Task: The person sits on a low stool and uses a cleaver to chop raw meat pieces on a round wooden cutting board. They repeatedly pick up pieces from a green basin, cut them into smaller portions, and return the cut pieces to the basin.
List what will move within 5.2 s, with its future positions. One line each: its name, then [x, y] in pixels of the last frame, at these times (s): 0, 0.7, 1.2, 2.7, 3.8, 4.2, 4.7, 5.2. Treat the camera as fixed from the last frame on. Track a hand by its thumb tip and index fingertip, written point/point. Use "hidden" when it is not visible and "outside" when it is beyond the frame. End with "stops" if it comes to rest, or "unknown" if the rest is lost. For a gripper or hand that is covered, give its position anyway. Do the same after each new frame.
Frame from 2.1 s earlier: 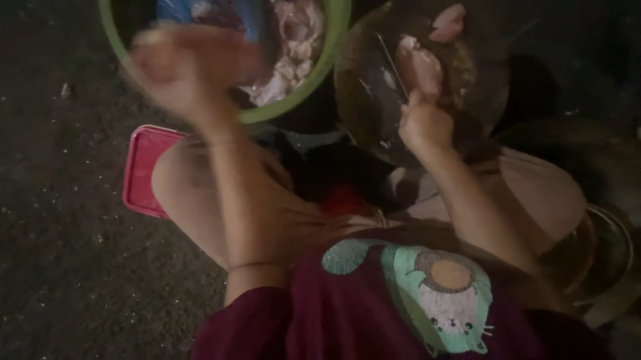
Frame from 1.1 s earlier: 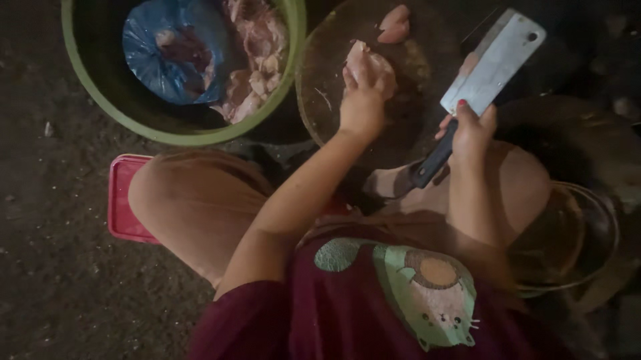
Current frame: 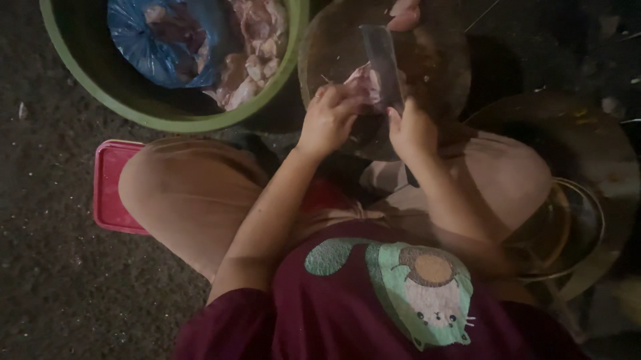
steel cleaver with black handle: [386, 78] [482, 41] [384, 73] [410, 64] [373, 53] [378, 55] [376, 55] [363, 34]
large skin-on raw chicken piece: hidden hidden hidden hidden hidden hidden [185, 22] outside
left hand: [352, 116]/[361, 104] [346, 111]/[353, 103] [343, 111]/[355, 105] [368, 81]/[360, 76] outside [179, 21]/[178, 23] [184, 28]/[183, 28] outside
right hand: [389, 110]/[404, 109] [464, 77]/[473, 70] [386, 97]/[399, 98] [410, 91]/[413, 88] [378, 78]/[391, 82] [383, 81]/[393, 87] [378, 81]/[389, 86] [366, 57]/[378, 63]

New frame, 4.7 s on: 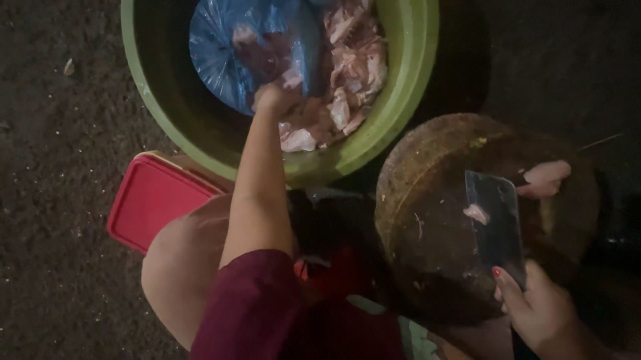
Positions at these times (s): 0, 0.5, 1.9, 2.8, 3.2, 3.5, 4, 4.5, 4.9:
steel cleaver with black handle: [498, 240] [509, 240] [540, 258] [473, 254] [470, 206] [476, 247] [472, 254] [470, 250] [472, 282]
large skin-on raw chicken piece: [290, 80] [323, 37] [459, 226] [460, 220] [449, 207] [457, 212] [463, 220] [465, 219] [466, 230]
left hand: [288, 86]/[285, 83] [326, 63]/[325, 36] [454, 259]/[463, 247] [454, 255]/[465, 238] [453, 250]/[466, 235] [450, 255]/[462, 240] [448, 253]/[464, 237] [451, 247]/[465, 236] [454, 243]/[462, 234]
right hand: [493, 272]/[500, 278] [504, 267]/[510, 272] [525, 282]/[528, 280] [471, 291]/[486, 293] [473, 250]/[490, 245] [474, 285]/[489, 283] [467, 286]/[482, 282] [468, 286]/[482, 283] [477, 323]/[488, 323]

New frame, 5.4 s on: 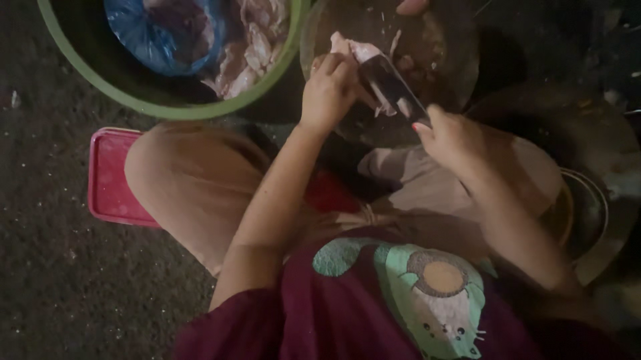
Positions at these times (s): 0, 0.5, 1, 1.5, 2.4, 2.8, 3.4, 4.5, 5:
steel cleaver with black handle: [399, 96] [381, 69] [379, 72] [394, 81] [455, 26] [393, 46] [377, 34] [437, 52] [433, 109]
large skin-on raw chicken piece: [363, 60] [371, 50] [378, 55] [381, 68] [404, 44] [409, 27] [383, 41] stops
small raw chicken chunk: hidden hidden hidden hidden hidden hidden [360, 80] [306, 63] [316, 65]
left hand: [352, 84]/[354, 67] [354, 87]/[354, 69] [352, 89]/[352, 67] [354, 96]/[367, 71] [359, 92]/[363, 63] [364, 81]/[368, 58] [370, 80]/[359, 71] [317, 72]/[302, 63] [326, 76]/[312, 63]
right hand: [420, 125]/[436, 124] [394, 103]/[405, 98] [392, 107]/[406, 100] [404, 114]/[416, 107] [451, 55]/[464, 55] [396, 82]/[410, 69] [393, 68]/[405, 59] [443, 91]/[454, 87] [434, 141]/[448, 136]

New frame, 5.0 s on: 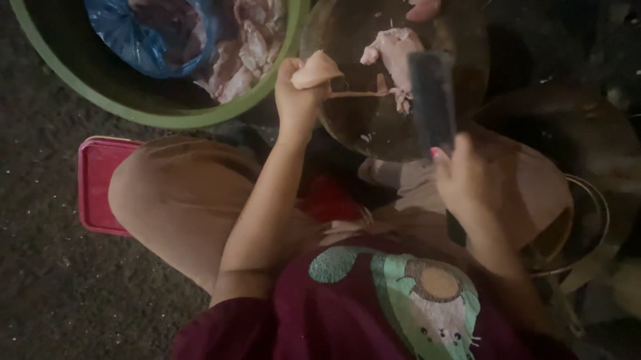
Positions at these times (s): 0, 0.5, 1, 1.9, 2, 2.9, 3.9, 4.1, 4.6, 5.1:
steel cleaver with black handle: [436, 118] [403, 128] [448, 103] [454, 93] [461, 88] [364, 59] [387, 37] [378, 47] [475, 3] [416, 19]
large skin-on raw chicken piece: [397, 60] [397, 60] [397, 60] [376, 54] [375, 52] [362, 49] [361, 65] [363, 67] [369, 61] [369, 63]
small raw chicken chunk: [316, 70] [199, 44] [202, 36] stops
left hand: [325, 82]/[311, 69] [220, 54]/[197, 42] [340, 71]/[332, 31] [364, 62]/[359, 48] [363, 80]/[358, 60] [356, 94]/[359, 78] stops
right hand: [435, 151]/[450, 145] [408, 158]/[424, 154] [439, 124]/[437, 119] [438, 119]/[443, 107] [439, 120]/[446, 104] [383, 99]/[398, 87] [399, 81]/[408, 81] [391, 82]/[402, 70] [444, 53]/[457, 36] [421, 63]/[434, 57]

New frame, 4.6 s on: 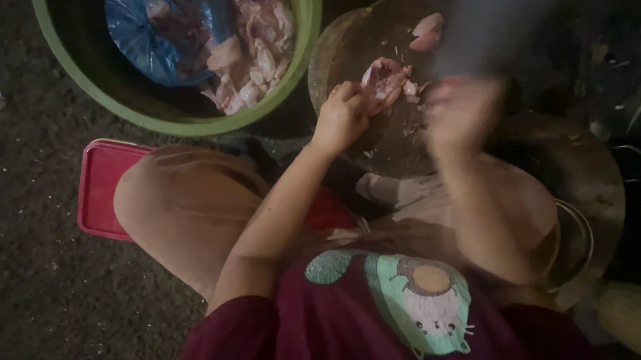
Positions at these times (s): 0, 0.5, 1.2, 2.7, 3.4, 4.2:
steel cleaver with black handle: [476, 40] [422, 50] [388, 93] [449, 92] [431, 86] [439, 100]
large skin-on raw chicken piece: [384, 83] [383, 84] [389, 82] [228, 6] hidden hidden
left hand: [360, 113]/[364, 104] [361, 111]/[365, 101] [365, 98]/[367, 86] outside [192, 33]/[190, 49] [213, 37]/[195, 33]
right hand: [447, 81]/[460, 67] [425, 89]/[437, 84] [393, 127]/[406, 123] [449, 125]/[447, 122] [435, 116]/[438, 125] [440, 128]/[443, 140]

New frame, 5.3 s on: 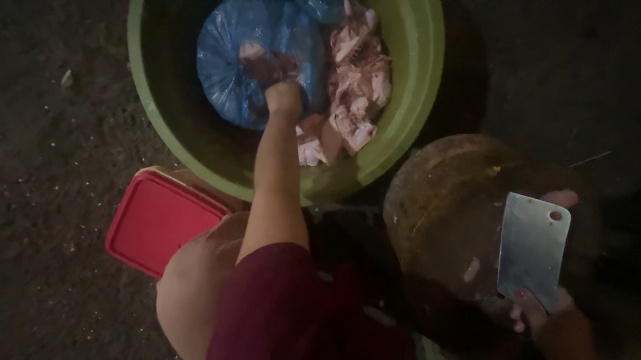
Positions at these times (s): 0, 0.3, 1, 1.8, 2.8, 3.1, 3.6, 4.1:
steel cleaver with black handle: [531, 258] [527, 245] [503, 247] [515, 255] [540, 264] [504, 263] [487, 263] [476, 279]
long raw chicken piece: hidden [281, 64] [347, 108] [465, 221] [466, 199] [463, 208] [454, 264] hidden
left hand: [296, 92]/[295, 90] [288, 95]/[288, 90] [336, 111]/[352, 87] [460, 191]/[455, 172] [489, 176]/[483, 155] [481, 195]/[475, 187] [484, 246]/[484, 240] [490, 255]/[499, 250]
right hand: [524, 290]/[522, 295] [517, 278]/[518, 279] [500, 270]/[505, 268] [508, 279]/[510, 276] [533, 285]/[532, 277] [498, 290]/[494, 279] [476, 287]/[477, 280] [473, 293]/[466, 285]

